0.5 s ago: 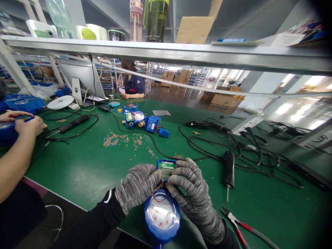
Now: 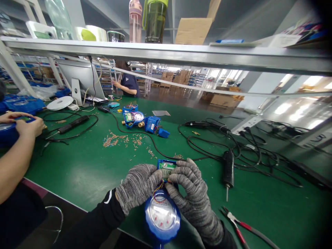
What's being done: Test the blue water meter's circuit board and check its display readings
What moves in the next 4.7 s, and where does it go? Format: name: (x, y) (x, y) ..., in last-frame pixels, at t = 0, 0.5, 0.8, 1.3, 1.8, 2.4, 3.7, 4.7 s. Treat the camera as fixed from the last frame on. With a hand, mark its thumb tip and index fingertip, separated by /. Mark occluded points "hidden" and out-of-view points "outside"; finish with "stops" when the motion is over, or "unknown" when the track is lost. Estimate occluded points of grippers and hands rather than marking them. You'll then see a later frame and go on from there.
right hand: (171, 182)/(170, 180) (168, 183)/(179, 157) (161, 182)/(171, 160) (157, 181)/(167, 161) (158, 182)/(169, 163) (156, 184)/(163, 164) (156, 184)/(165, 163) (153, 185)/(163, 163)

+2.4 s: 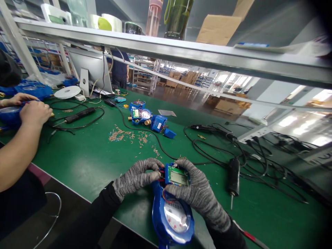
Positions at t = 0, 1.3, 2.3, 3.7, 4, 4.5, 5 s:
left hand: (162, 176)/(160, 175) (170, 176)/(170, 172) (179, 196)/(179, 177) (160, 182)/(159, 165) (159, 200)/(164, 195) (168, 209)/(169, 195) (168, 206)/(166, 192)

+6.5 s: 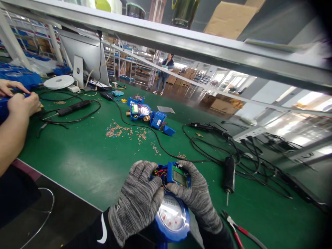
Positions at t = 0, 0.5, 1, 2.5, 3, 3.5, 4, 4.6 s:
left hand: (161, 188)/(162, 181) (162, 190)/(164, 179) (169, 192)/(168, 180) (164, 179)/(164, 177) (162, 179)/(165, 178) (166, 178)/(164, 181) (164, 180)/(166, 180) (164, 166)/(163, 164)

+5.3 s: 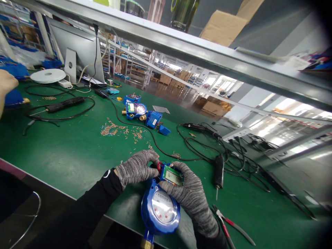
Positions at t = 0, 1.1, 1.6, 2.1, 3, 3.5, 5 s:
left hand: (158, 174)/(159, 167) (161, 177)/(163, 170) (167, 177)/(170, 174) (166, 179)/(162, 174) (160, 166)/(160, 165) (162, 164)/(159, 165) (150, 189)/(154, 182)

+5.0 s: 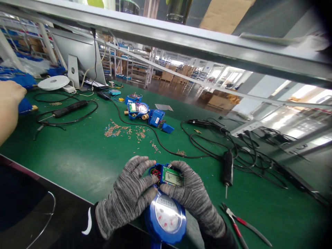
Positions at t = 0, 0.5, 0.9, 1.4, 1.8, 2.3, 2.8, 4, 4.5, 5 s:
blue water meter with LCD circuit board: (167, 203) (167, 203) (169, 203) (168, 204) (167, 204) (169, 204) (167, 204) (172, 204) stops
left hand: (152, 188)/(156, 181) (161, 193)/(160, 176) (166, 193)/(158, 174) (153, 182)/(155, 166) (172, 195)/(174, 171) (167, 190)/(172, 167) (168, 179)/(168, 167) (175, 195)/(171, 161) (175, 189)/(168, 162) (176, 191)/(168, 164)
right hand: (162, 184)/(170, 166) (163, 184)/(170, 165) (162, 184)/(170, 165) (162, 186)/(170, 166) (160, 184)/(170, 167) (162, 185)/(171, 166) (162, 186)/(170, 166) (183, 187)/(177, 164) (181, 191)/(189, 167) (176, 227)/(170, 191)

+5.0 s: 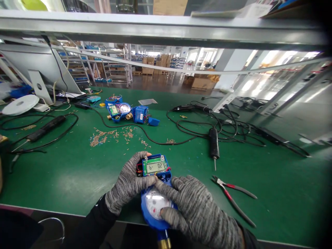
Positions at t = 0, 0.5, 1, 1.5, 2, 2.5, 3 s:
blue water meter with LCD circuit board: (158, 192) (163, 194) (158, 195) (151, 193) (150, 192) (149, 195) (148, 192)
left hand: (158, 181)/(150, 157) (164, 181)/(153, 159) (153, 187)/(145, 155) (137, 175)/(140, 163) (135, 165)/(138, 163) (149, 186)/(148, 180) (146, 176)/(146, 173)
right hand: (163, 214)/(154, 182) (169, 202)/(168, 189) (156, 182)/(154, 157) (153, 184)/(156, 157) (151, 182)/(154, 157) (149, 180)/(154, 157) (149, 180)/(154, 157)

